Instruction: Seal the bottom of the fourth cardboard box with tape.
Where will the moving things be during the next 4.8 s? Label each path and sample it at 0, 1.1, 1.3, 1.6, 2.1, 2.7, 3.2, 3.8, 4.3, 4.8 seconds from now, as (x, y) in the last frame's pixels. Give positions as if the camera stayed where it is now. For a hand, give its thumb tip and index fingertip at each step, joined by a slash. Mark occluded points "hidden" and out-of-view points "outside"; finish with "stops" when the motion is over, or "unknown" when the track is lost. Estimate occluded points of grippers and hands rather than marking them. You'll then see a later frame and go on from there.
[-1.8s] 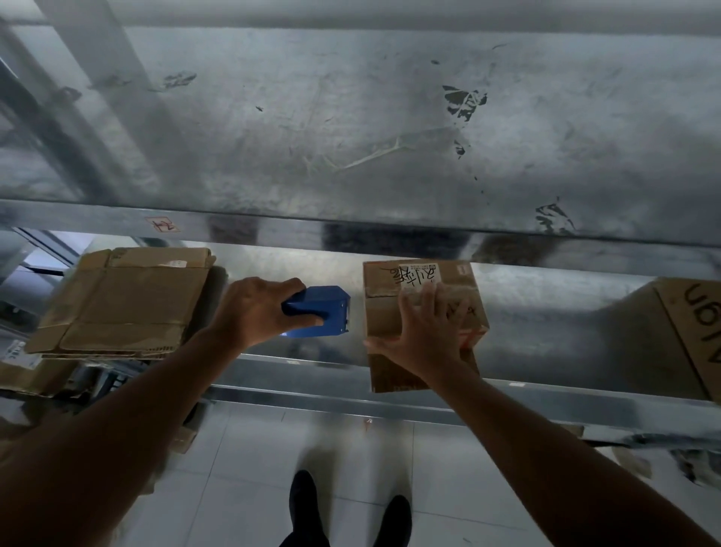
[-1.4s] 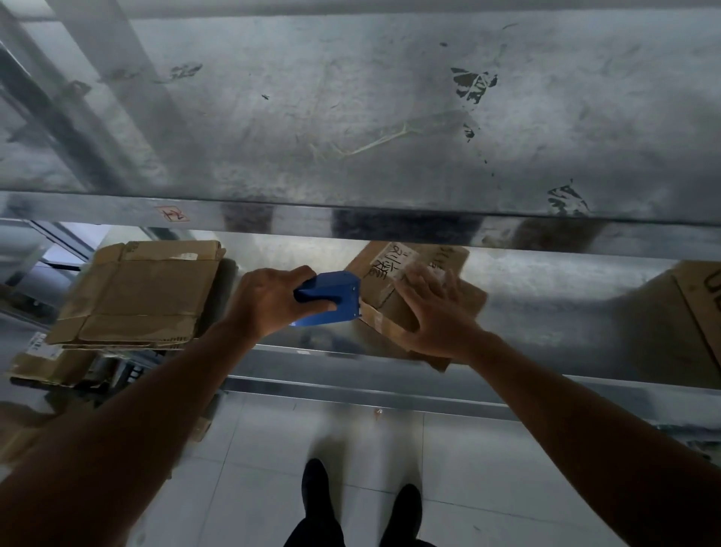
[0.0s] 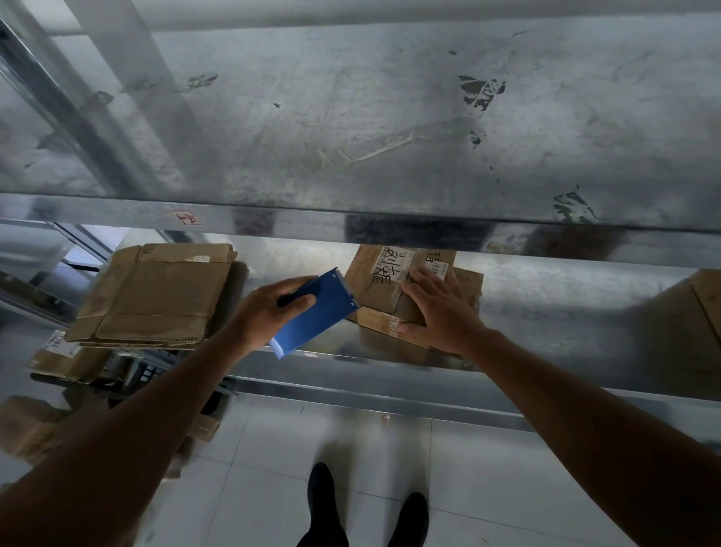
blue tape dispenser: (313, 312) (327, 308) (332, 313) (341, 313) (357, 316) (358, 317) (359, 311) (336, 315) stops
left hand: (313, 296)/(319, 277) (333, 315)/(329, 262) (338, 322)/(337, 267) (344, 326)/(352, 276) (360, 335)/(366, 278) (356, 332)/(363, 275) (358, 323)/(362, 270) (329, 328)/(350, 284) stops
right hand: (397, 327)/(401, 280) (394, 335)/(403, 283) (399, 337)/(404, 284) (409, 289)/(405, 279) (398, 309)/(389, 303) (398, 303)/(393, 297) (398, 288)/(391, 285) (468, 305)/(459, 310) (460, 319)/(458, 324) (457, 328)/(455, 327)

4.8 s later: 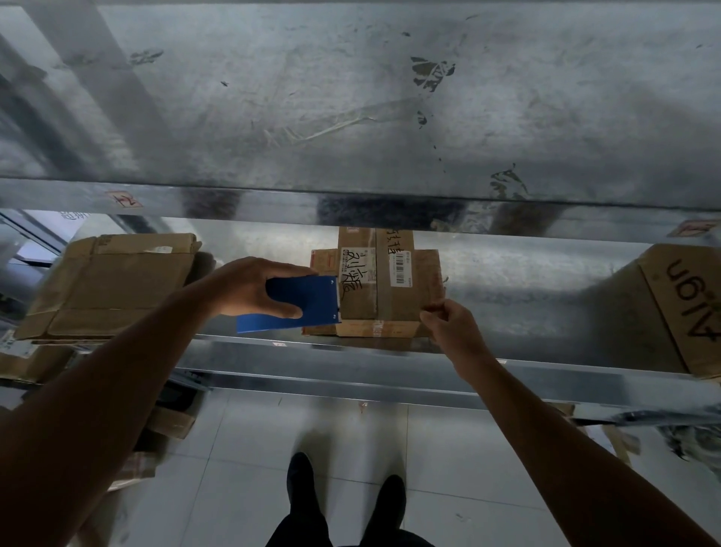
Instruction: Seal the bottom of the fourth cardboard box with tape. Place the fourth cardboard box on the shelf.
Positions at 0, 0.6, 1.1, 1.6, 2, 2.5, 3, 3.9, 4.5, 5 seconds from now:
blue tape dispenser: (293, 302) (288, 302) (287, 305) (286, 306) (239, 311) (286, 307) (273, 290) (256, 300) stops
left hand: (297, 313)/(313, 272) (291, 312)/(306, 271) (289, 316)/(304, 274) (298, 305)/(307, 274) (242, 314)/(257, 280) (296, 303)/(296, 275) (270, 289)/(255, 259) (360, 289)/(344, 268) (352, 291)/(344, 272) (357, 295)/(345, 277)
right hand: (422, 311)/(419, 310) (406, 287)/(405, 285) (359, 317)/(363, 290) (348, 318)/(345, 285) (346, 316)/(340, 288) (326, 314)/(338, 279) (314, 313)/(335, 282) (387, 304)/(409, 280) (410, 298)/(410, 289) (406, 298)/(403, 284)

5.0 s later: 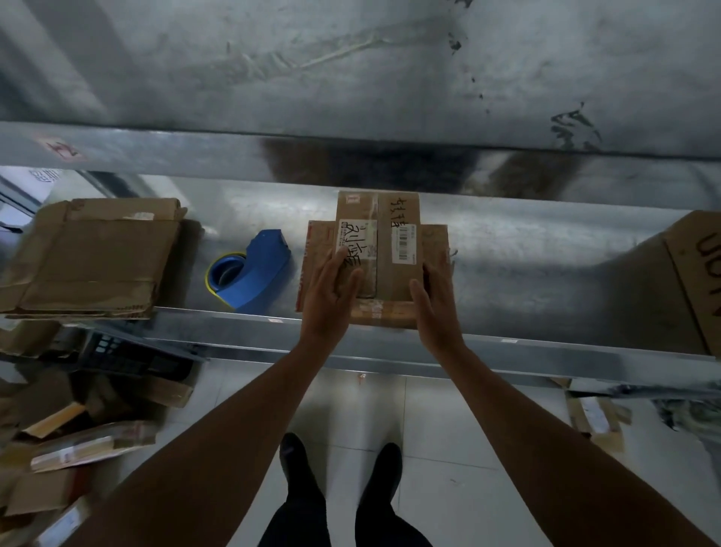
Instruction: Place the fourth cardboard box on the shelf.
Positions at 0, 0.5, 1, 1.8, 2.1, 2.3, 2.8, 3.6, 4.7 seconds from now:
small cardboard box with red flaps and handwritten label: (376, 259) (368, 260) (360, 270) (336, 281) (342, 297) (364, 305) (369, 285) (373, 281) (379, 289)
left hand: (360, 269)/(346, 249) (347, 263)/(341, 246) (310, 259)/(354, 276) (352, 324)/(337, 268) (285, 294)/(300, 294) (313, 306)/(290, 264) (316, 309)/(309, 283) (327, 272)/(337, 289) (343, 285)/(335, 257)
right hand: (414, 273)/(410, 258) (405, 279)/(395, 259) (353, 292)/(361, 256) (418, 301)/(426, 276) (386, 321)/(400, 306) (385, 314)/(418, 284) (416, 325)/(437, 297) (419, 283)/(424, 286) (388, 351)/(418, 316)

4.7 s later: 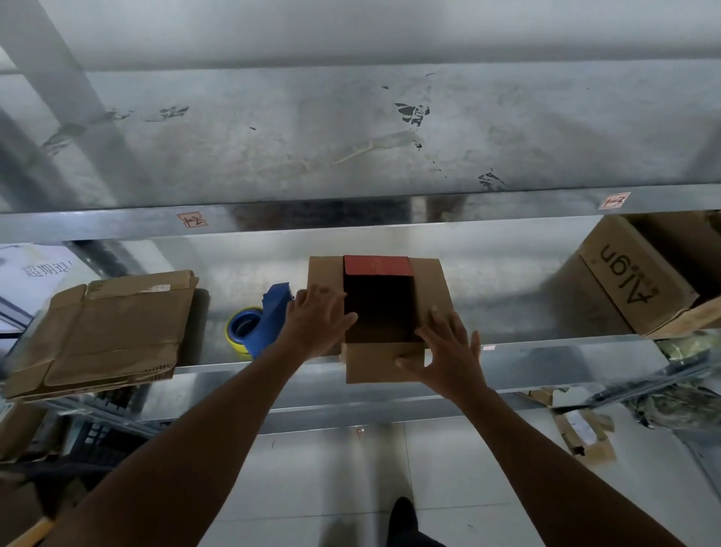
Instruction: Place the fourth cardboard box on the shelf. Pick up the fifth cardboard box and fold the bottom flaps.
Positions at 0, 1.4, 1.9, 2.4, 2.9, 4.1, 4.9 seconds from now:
small cardboard box with red flaps and handwritten label: (381, 314) (365, 325) (434, 324) (556, 294) (582, 286) hidden hidden
left hand: (353, 314)/(341, 294) (339, 343)/(297, 315) (383, 320)/(371, 290) (520, 278)/(507, 261) (562, 266)/(546, 246) (156, 411)/(146, 397) (65, 338)/(24, 338)
right hand: (397, 361)/(414, 333) (416, 337)/(446, 305) (510, 334)/(516, 327) (657, 290)/(660, 276) (663, 290)/(676, 259) (203, 401)/(222, 368) (136, 335)/(161, 299)

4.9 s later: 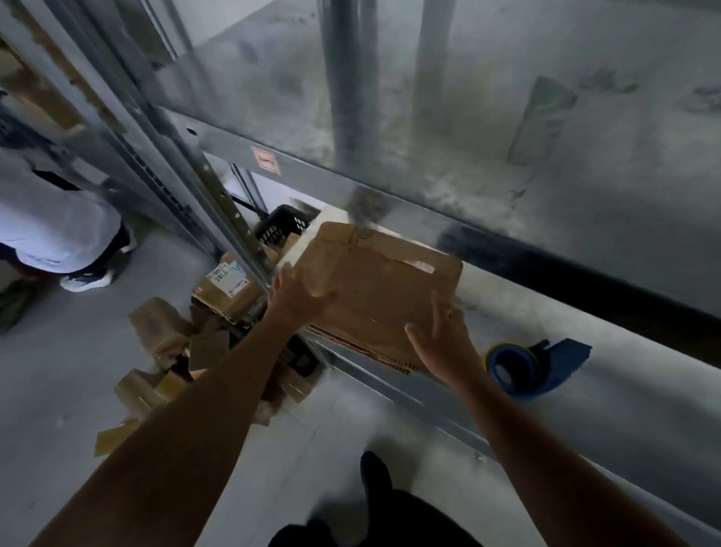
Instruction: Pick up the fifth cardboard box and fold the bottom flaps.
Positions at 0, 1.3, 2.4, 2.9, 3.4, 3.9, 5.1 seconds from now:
oblong brown cardboard box with torn label: (372, 291) (473, 418) outside outside outside outside outside
left hand: (342, 288)/(305, 264) (399, 387)/(398, 349) outside outside outside outside (713, 429)/(697, 416)
right hand: (406, 324)/(434, 290) (547, 465)/(586, 442) outside outside outside outside outside

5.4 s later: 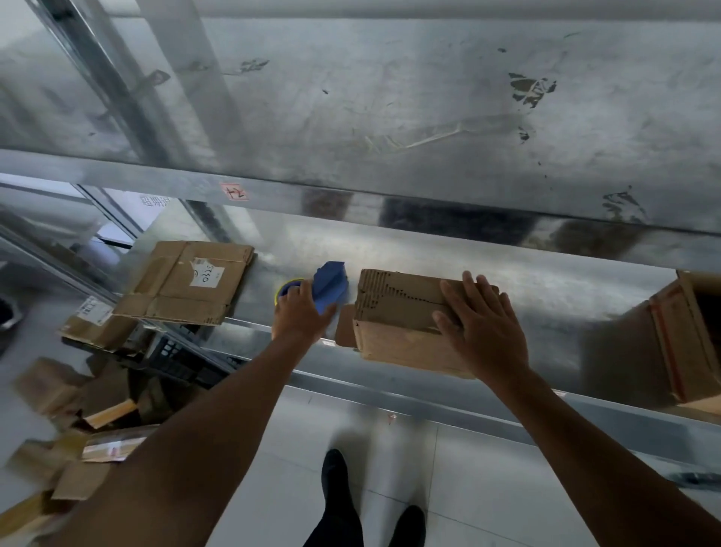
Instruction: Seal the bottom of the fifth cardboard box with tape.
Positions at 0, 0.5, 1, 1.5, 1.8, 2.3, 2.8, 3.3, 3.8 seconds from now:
blue tape dispenser: (319, 289) (333, 266) (389, 284) (393, 295) (393, 295) (396, 286) (397, 289) (385, 292) (381, 296)
oblong brown cardboard box with torn label: (415, 320) (414, 319) (426, 328) (433, 327) stops
left hand: (334, 305)/(309, 289) (335, 285)/(315, 264) (382, 306)/(378, 267) (378, 310)/(387, 275) (386, 313)/(387, 277) (405, 307)/(383, 269) (408, 309)/(388, 266) (389, 311)/(373, 273) (384, 313)/(374, 274)
right hand: (440, 312)/(447, 281) (438, 312)/(447, 283) (460, 302)/(461, 274) (441, 284)/(428, 257) (442, 279)/(435, 278) (501, 280)/(496, 284) (548, 312)/(548, 327) (530, 317)/(534, 325) (515, 324)/(508, 330)

